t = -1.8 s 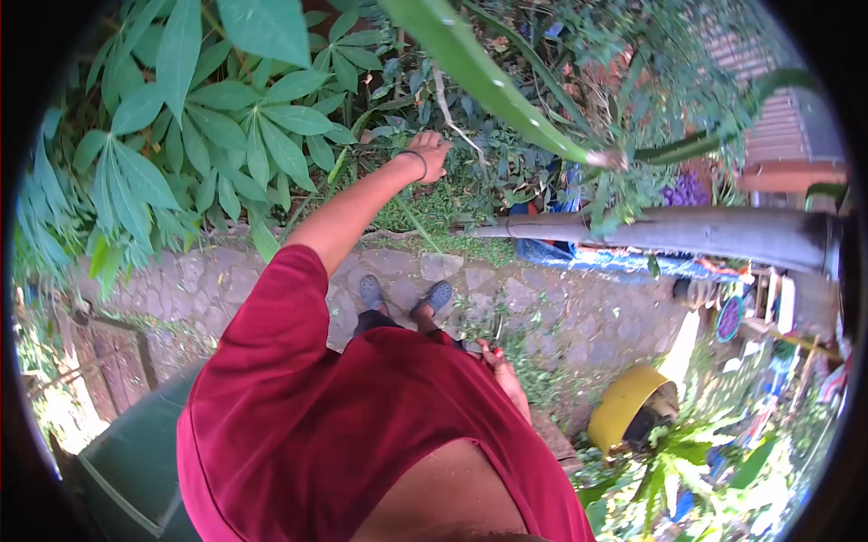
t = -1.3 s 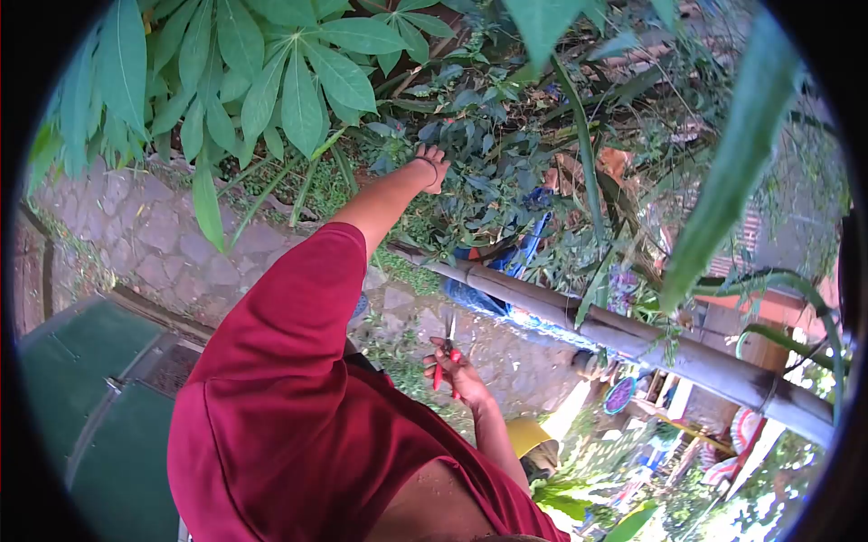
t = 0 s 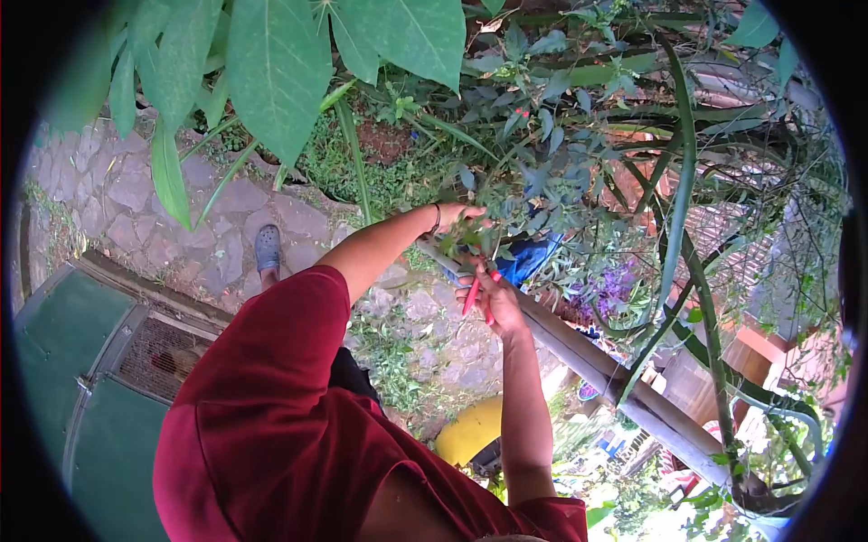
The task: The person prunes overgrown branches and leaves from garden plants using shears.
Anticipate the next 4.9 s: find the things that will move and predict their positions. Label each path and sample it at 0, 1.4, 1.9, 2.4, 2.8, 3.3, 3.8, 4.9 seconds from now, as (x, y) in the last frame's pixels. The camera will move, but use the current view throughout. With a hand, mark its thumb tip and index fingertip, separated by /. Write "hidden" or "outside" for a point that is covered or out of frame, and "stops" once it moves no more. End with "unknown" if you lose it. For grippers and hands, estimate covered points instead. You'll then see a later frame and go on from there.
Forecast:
red-handled shears: (481, 275) (460, 192) (459, 196) (459, 190) (465, 205) (428, 259) (423, 335) (452, 476)
leafy sprig: (505, 190) (426, 133) (421, 131) (419, 134) (399, 145) (359, 311) (381, 375) hidden
left hand: (486, 218)/(484, 233) (401, 146)/(384, 150) (403, 144)/(391, 139) (401, 149)/(383, 155) (366, 162)/(347, 168) (366, 289)/(351, 304) (407, 372)/(389, 377) outside/(453, 537)
right hand: (483, 267)/(471, 263) (461, 183)/(452, 183) (458, 190)/(449, 189) (460, 176)/(449, 183) (467, 191)/(457, 202) (427, 249)/(416, 252) (407, 330)/(399, 327) (446, 478)/(447, 478)

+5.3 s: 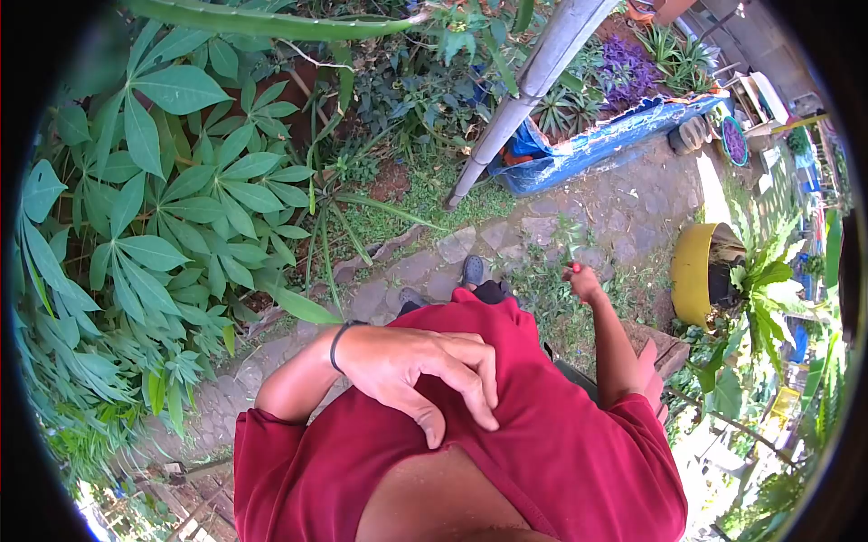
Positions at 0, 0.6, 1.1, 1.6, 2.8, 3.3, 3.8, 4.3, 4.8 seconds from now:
red-handled shears: (574, 267) (577, 278) (611, 303) (547, 328) (601, 218) (582, 257) (544, 262) (518, 158) (503, 126)
broad-leaved vine cutting: hidden hidden hidden hidden hidden hidden (507, 82) (506, 104) (508, 105)
left hand: (436, 451)/(488, 429) (459, 470)/(478, 452) (456, 346)/(479, 356) (413, 256)/(414, 260) (477, 242)/(475, 248) (457, 128)/(452, 123) (490, 100)/(481, 92) (515, 84)/(514, 87) (518, 86)/(515, 89)
right hand: (563, 271)/(567, 265) (571, 268)/(567, 268) (612, 291)/(607, 291) (537, 326)/(537, 323) (601, 211)/(590, 211) (578, 259)/(567, 260) (546, 269)/(536, 267) (522, 164)/(519, 160) (496, 125)/(499, 123)

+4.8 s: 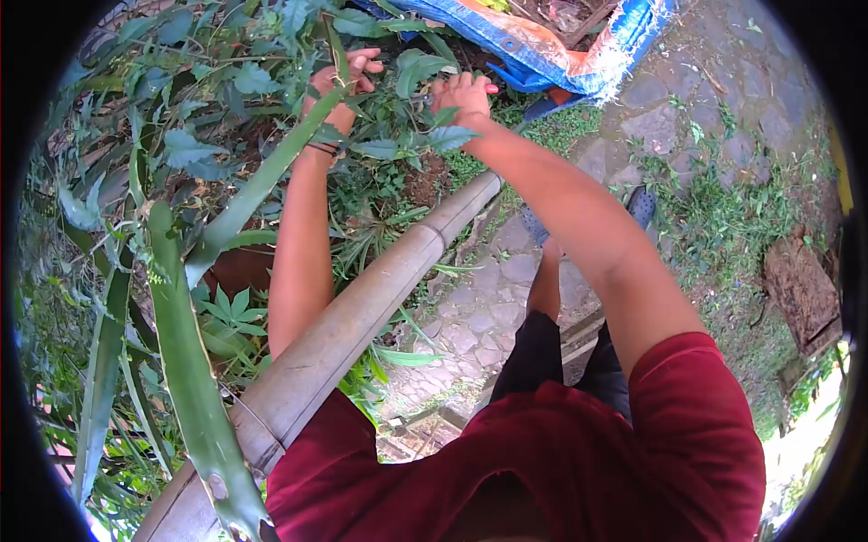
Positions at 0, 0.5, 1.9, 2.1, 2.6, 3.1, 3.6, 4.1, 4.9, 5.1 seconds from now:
red-handled shears: (458, 87) (447, 90) (436, 124) (444, 125) (599, 151) (780, 305) (787, 299) (713, 197) (620, 210) (623, 216)
broad-leaved vine cutting: (400, 95) (399, 93) (372, 133) (367, 142) (467, 113) (757, 225) (795, 244) (726, 209) stops
bunch of vine stems and dry leaves: hidden hidden hidden hidden hidden hidden hidden (384, 113) (442, 111) (473, 104)
left hand: (364, 55)/(378, 50) (368, 65)/(379, 62) (490, 192)/(498, 192) (496, 194)/(504, 187) (392, 238)/(397, 220) (553, 355)/(559, 351) (490, 318)/(495, 311) (326, 192)/(321, 181) (429, 95)/(418, 53) (461, 103)/(457, 58)
right hand: (442, 103)/(448, 85) (436, 100)/(440, 99) (413, 149)/(426, 126) (420, 157)/(429, 144) (625, 171)/(614, 151) (782, 309)/(787, 297) (783, 304)/(788, 294) (706, 209)/(704, 192) (614, 225)/(611, 210) (617, 230)/(615, 216)

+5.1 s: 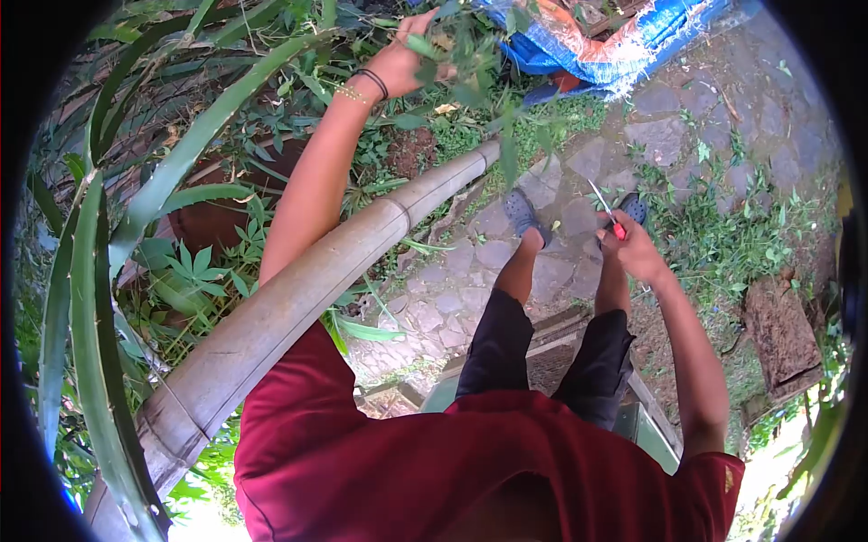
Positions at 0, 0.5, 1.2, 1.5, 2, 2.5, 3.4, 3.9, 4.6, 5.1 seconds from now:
red-handled shears: (613, 222) (587, 196) (427, 86) (404, 46) (408, 58) (434, 66) (396, 77) (525, 184) (789, 319) (795, 283)
bunch of vine stems and dry leaves: (468, 75) (438, 124) (323, 108) (319, 106) (323, 99) (331, 109) (332, 123) (367, 289) (712, 292) (710, 270)
left hand: (453, 72)/(458, 24) (403, 130)/(415, 98) (303, 101)/(311, 106) (309, 93)/(313, 101) (314, 90)/(316, 101) (314, 107)/(333, 103) (292, 125)/(293, 149) (355, 278)/(359, 284) (704, 373)/(687, 331) (731, 332)/(730, 330)
right hand: (604, 235)/(604, 220) (579, 208)/(577, 192) (440, 93)/(437, 78) (401, 77)/(388, 60) (393, 79)/(395, 71) (441, 80)/(442, 80) (412, 75)/(411, 74) (518, 193)/(532, 189) (784, 305)/(785, 287) (793, 265)/(791, 247)

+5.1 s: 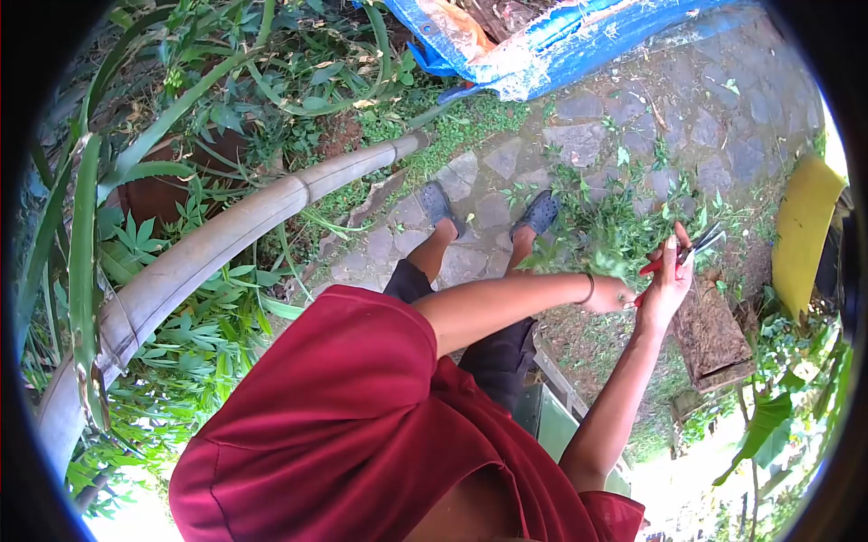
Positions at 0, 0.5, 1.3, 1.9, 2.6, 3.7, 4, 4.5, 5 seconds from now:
red-handled shears: (679, 256) (611, 222) (556, 198) (547, 187) (538, 204) (614, 237) (544, 287) (523, 343) (557, 318)
bunch of vine stems and dry leaves: (604, 255) (579, 229) (579, 229) (579, 229) (579, 229) hidden hidden hidden hidden
small handful of weeds: hidden hidden (404, 67) (402, 63) hidden (586, 233) hidden hidden hidden
left hand: (622, 310)/(623, 309) (454, 113)/(459, 107) (443, 47)/(439, 37) (428, 44)/(419, 38) (446, 63)/(446, 61) (584, 237)/(594, 229) (491, 258)/(487, 254) (439, 258)/(439, 256) (340, 6)/outside
right hand: (673, 238)/(676, 224) (594, 217)/(597, 208) (539, 198)/(546, 191) (530, 189)/(537, 180) (521, 201)/(529, 194) (604, 223)/(602, 213) (530, 280)/(529, 279) (504, 352)/(509, 332) (533, 328)/(547, 305)

